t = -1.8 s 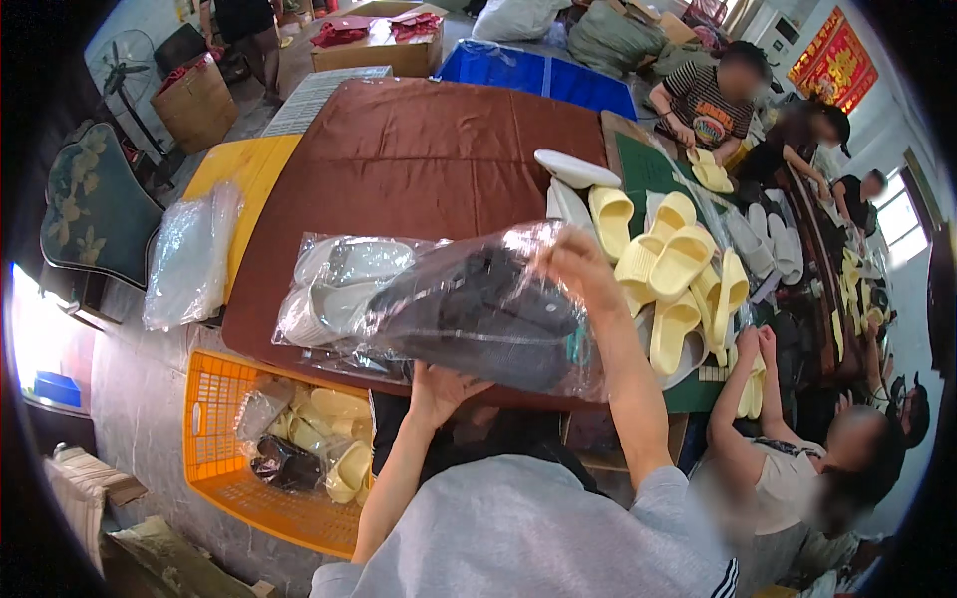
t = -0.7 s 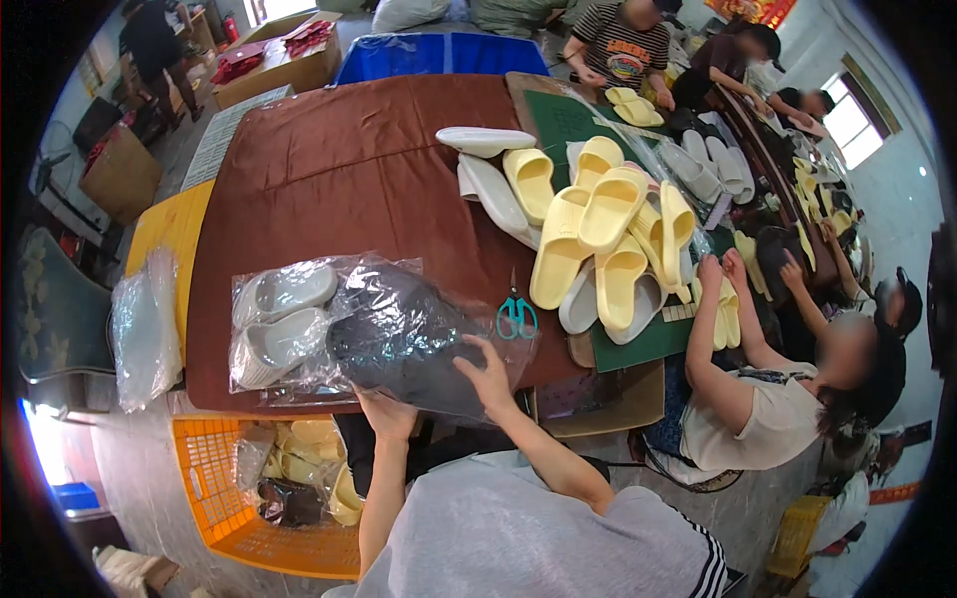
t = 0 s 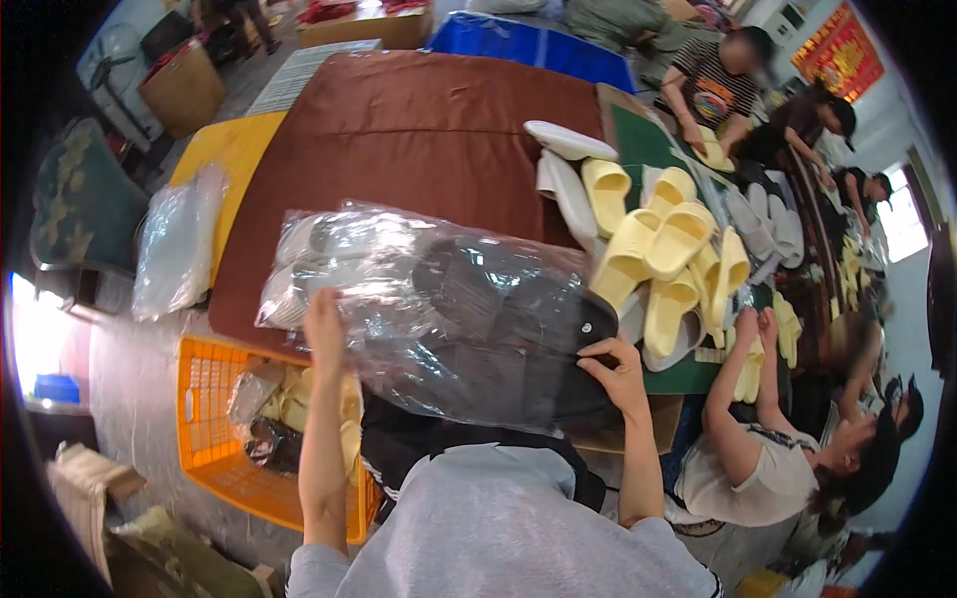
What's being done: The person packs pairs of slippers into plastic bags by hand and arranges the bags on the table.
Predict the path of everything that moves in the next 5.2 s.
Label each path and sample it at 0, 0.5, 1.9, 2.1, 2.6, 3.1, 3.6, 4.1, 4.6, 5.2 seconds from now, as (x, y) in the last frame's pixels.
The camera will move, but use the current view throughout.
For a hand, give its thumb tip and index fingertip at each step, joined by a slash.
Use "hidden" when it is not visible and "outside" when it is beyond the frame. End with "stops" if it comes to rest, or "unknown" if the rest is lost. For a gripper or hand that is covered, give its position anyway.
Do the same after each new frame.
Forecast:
pair of black slippers: (516, 332) (715, 177) (630, 140) stops
clear plastic bag: (449, 321) (419, 255) (458, 283) (453, 279) (465, 286) (483, 308) stops
pair of white slippers: (329, 269) (329, 269) (329, 269) (329, 269) (275, 202) (402, 291) (415, 299) (407, 291) (399, 296) (402, 302)
clear plastic bag: (341, 272) (341, 272) (341, 272) (341, 272) (285, 187) (416, 295) (423, 301) (422, 293) (410, 298) (409, 301)
left hand: (323, 295)/(333, 298) (298, 318)/(304, 316) (349, 322)/(345, 293) (308, 295)/(284, 260) (292, 191)/(291, 189) (413, 351)/(384, 315) (371, 356)/(353, 348) (343, 338)/(339, 329) (326, 337)/(323, 324) (328, 337)/(325, 323)
right hand: (581, 364)/(583, 353) (721, 212)/(726, 209) (528, 324)/(537, 287) (466, 359)/(454, 324) (423, 379)/(413, 341) (529, 306)/(521, 303) (502, 277)/(490, 275) (522, 247)/(519, 242) (498, 321)/(487, 298) (480, 286)/(475, 274)

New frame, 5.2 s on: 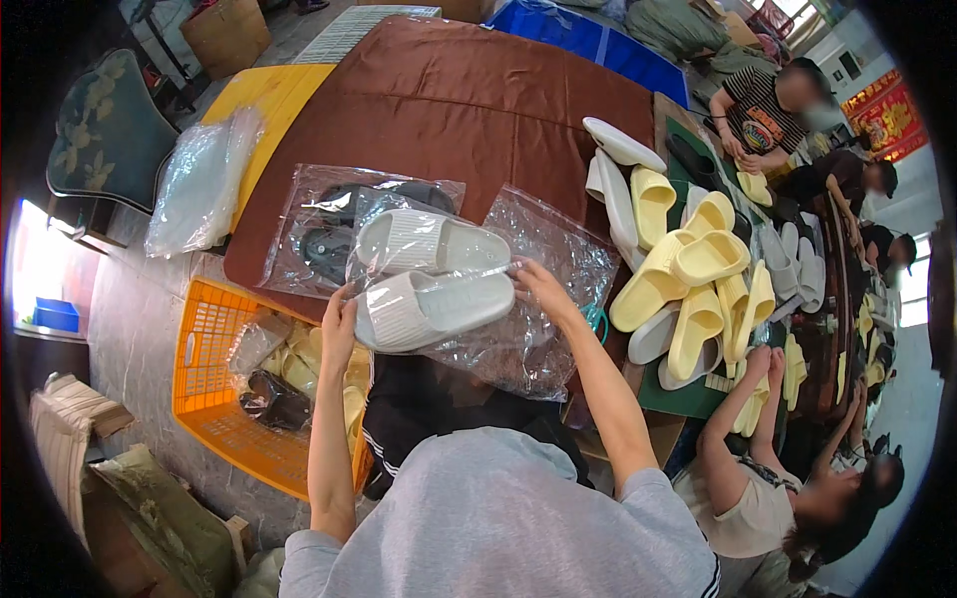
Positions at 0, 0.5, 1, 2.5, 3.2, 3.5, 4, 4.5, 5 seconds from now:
pair of white slippers: (435, 277) (433, 275) (429, 278) (687, 172) stops
clear plastic bag: (441, 277) (439, 274) (434, 276) (521, 280) (500, 280) (505, 283) (445, 289) stops
pair of black slippers: (344, 230) (344, 230) (344, 230) (344, 230) (344, 230) (358, 237) (316, 161) (442, 246) (463, 281)
clear plastic bag: (339, 230) (339, 230) (339, 230) (339, 230) (339, 230) (348, 236) (327, 175) (425, 246) (464, 276)
left hand: (353, 301)/(352, 285) (355, 297)/(352, 281) (359, 300)/(355, 283) (491, 355)/(493, 350) (370, 306)/(345, 307) (402, 272)/(403, 277) (289, 206)/(285, 196) (338, 237)/(366, 208) (395, 216)/(399, 185)
right hand: (517, 275)/(513, 262) (496, 259)/(506, 252) (494, 284)/(498, 245) (564, 308)/(571, 271) (474, 371)/(460, 337) (471, 382)/(449, 348) (421, 332)/(404, 303) (540, 250)/(502, 240) (509, 312)/(514, 292)

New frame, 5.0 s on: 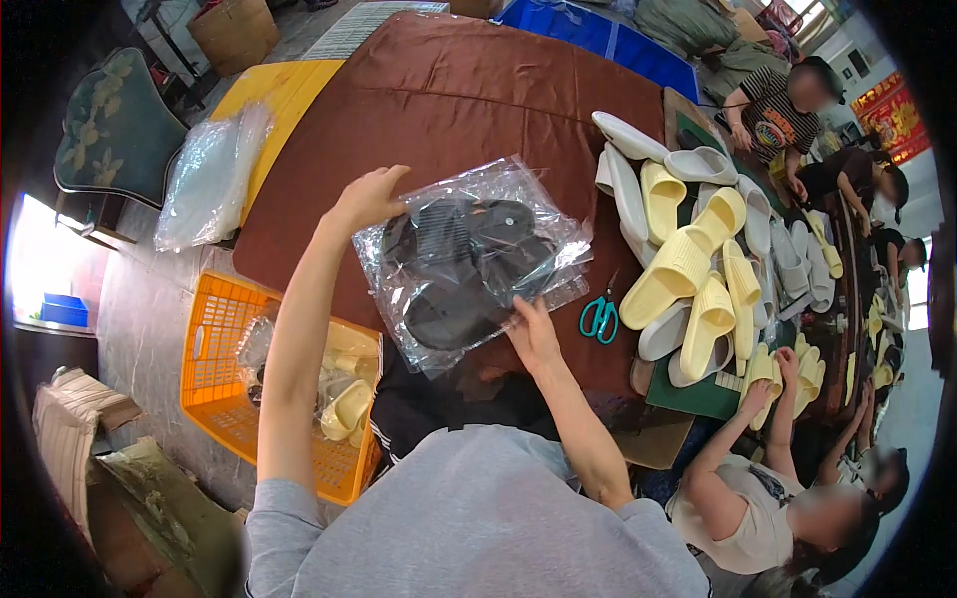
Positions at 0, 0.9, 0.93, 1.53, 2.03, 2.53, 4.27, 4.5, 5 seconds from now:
pair of black slippers: (467, 269) (437, 281) (438, 279) (443, 280) (435, 282) (441, 272) (516, 274) (632, 249) (712, 190)
clear plastic bag: (468, 265) (450, 286) (450, 284) (456, 282) (458, 282) (452, 278) (472, 280) (471, 281) (461, 282)
left hand: (402, 210)/(406, 178) (368, 295)/(362, 269) (368, 287)/(360, 263) (388, 279)/(382, 254) (392, 279)/(383, 254) (378, 279)/(368, 262) (397, 259)/(388, 232) (396, 261)/(384, 233) (398, 259)/(377, 234)
right hand: (517, 305)/(522, 286) (551, 327)/(558, 308) (557, 323)/(565, 306) (538, 290)/(527, 279) (501, 307)/(503, 277) (525, 293)/(527, 274) (604, 309)/(603, 294) (712, 305)/(715, 290) (738, 239)/(758, 236)

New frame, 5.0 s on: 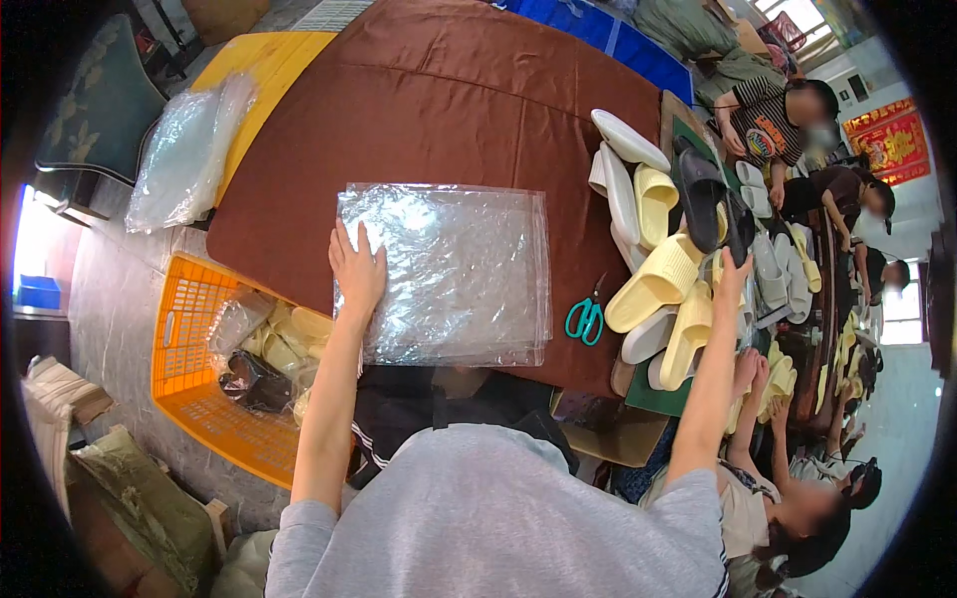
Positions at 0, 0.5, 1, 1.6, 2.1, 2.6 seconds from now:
clear plastic bag: (444, 278) (438, 280) (403, 288) (384, 291) (395, 289) (345, 263)
clear plastic bag: (444, 277) (438, 279) (403, 287) (385, 290) (396, 288) (346, 263)
pair of black slippers: (715, 206) (678, 195) (678, 195) (678, 195) (678, 195) hidden
clear plastic bag: (446, 275) (445, 281) (429, 282) (422, 283) (431, 284) (398, 259)
left hand: (381, 249)/(359, 221) (369, 262)/(351, 234) (436, 349)/(466, 310) (337, 320)/(325, 320) (350, 323)/(346, 315) (321, 283)/(334, 273)
right hand: (727, 250)/(746, 249) (535, 286)/(553, 258) (480, 220)/(474, 196) (475, 222)/(463, 197) (477, 225)/(479, 212) (464, 191)/(464, 175)

